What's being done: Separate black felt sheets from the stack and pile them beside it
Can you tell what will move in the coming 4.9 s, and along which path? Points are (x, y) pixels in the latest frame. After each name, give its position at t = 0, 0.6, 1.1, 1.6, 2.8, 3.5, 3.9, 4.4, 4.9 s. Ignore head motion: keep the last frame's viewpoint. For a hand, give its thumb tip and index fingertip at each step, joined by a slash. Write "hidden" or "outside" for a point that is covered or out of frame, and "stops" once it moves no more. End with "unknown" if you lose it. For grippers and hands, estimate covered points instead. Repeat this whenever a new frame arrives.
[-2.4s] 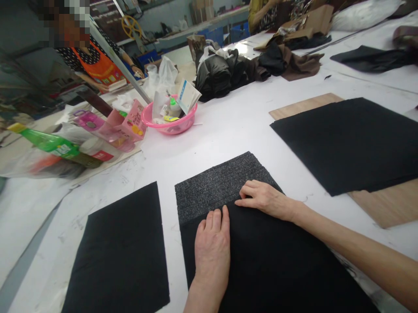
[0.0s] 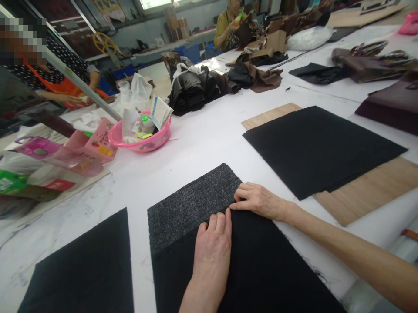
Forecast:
black felt sheet: (242, 274) (241, 271) (242, 267) (242, 263) (241, 257) (237, 274) (239, 280) (236, 279) (238, 284)
left hand: (221, 230)/(227, 209) (226, 225)/(233, 206) (229, 222)/(237, 202) (234, 217)/(242, 199) (240, 212)/(245, 197) (250, 218)/(247, 200) (223, 230)/(224, 213) (155, 285)/(168, 253) (158, 283)/(166, 254)
right hand: (238, 206)/(232, 208) (246, 200)/(238, 202) (250, 196)/(244, 200) (251, 196)/(246, 198) (255, 195)/(247, 196) (260, 202)/(247, 196) (261, 203)/(248, 197) (262, 201)/(248, 196) (225, 221)/(224, 219)

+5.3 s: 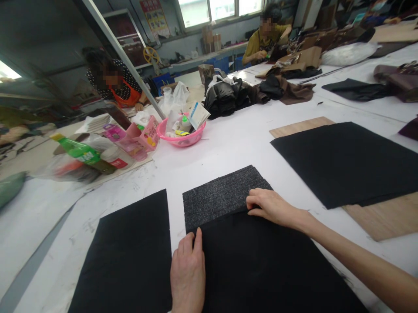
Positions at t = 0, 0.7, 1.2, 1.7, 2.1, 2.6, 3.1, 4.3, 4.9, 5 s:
black felt sheet: (261, 268) (262, 270) (263, 273) (263, 272) (265, 273) stops
left hand: (192, 248)/(198, 230) (194, 246)/(199, 230) (217, 226)/(224, 218) (229, 218)/(231, 223) (226, 222)/(227, 227) (227, 222)/(228, 228) (237, 222)/(238, 223) (234, 230)/(235, 232) (256, 219)/(257, 219) (257, 215)/(260, 220)
right hand: (250, 213)/(253, 212) (262, 205)/(265, 208) (266, 208)/(268, 211) (267, 206)/(270, 208) (266, 207)/(267, 204) (241, 216)/(240, 219) (241, 218)/(243, 222) (274, 226)/(268, 224) (273, 222)/(270, 220) (272, 215)/(271, 216)

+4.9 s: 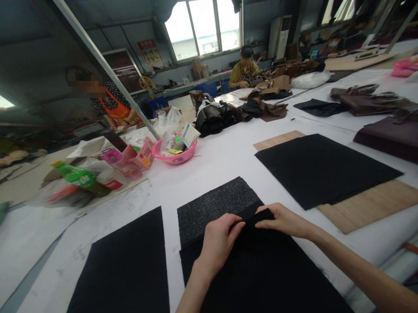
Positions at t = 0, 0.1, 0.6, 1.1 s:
black felt sheet: (253, 274) (252, 275) (250, 285) (247, 286)
left hand: (241, 224)/(243, 225) (242, 221)/(246, 225) (239, 230)/(243, 229) (180, 260)/(187, 263)
right hand: (255, 226)/(254, 225) (254, 218)/(255, 221) (257, 219)/(260, 221) (260, 214)/(263, 216)

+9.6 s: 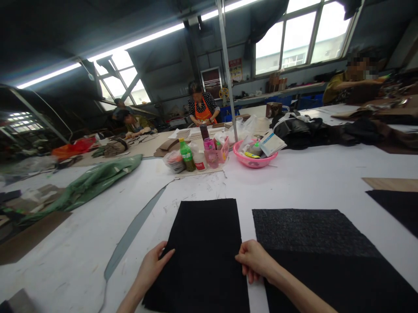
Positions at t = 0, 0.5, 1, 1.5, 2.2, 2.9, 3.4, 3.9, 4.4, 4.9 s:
left hand: (174, 249)/(172, 246) (177, 252)/(174, 250) (179, 253)/(174, 249) (179, 253)/(173, 249) (178, 253)/(173, 249) (176, 252)/(170, 247) (212, 251)/(215, 232) (218, 255)/(219, 231) stops
right hand: (241, 259)/(240, 263) (241, 260)/(240, 262) (238, 261)/(241, 263) (240, 263)/(241, 263) (247, 257)/(245, 256) (247, 285)/(237, 270) (248, 284)/(240, 265) stops

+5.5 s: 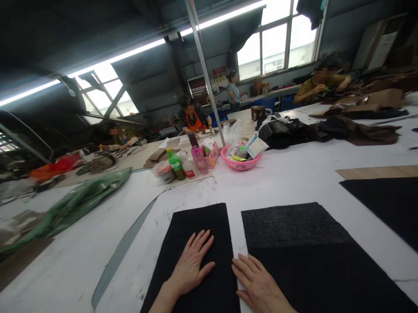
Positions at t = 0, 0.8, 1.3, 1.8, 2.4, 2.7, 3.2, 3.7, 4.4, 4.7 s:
black felt sheet: (320, 285) (320, 285) (320, 285) (320, 285) (320, 285) outside outside outside (350, 312) (353, 310)
right hand: (234, 293)/(230, 268) (394, 303)/(393, 282) (409, 309)/outside outside (289, 256)/(286, 252) (289, 256)/(290, 257) (289, 258)/(293, 267) (295, 253)/(291, 255) (373, 231)/(376, 227) (281, 257)/(276, 247)

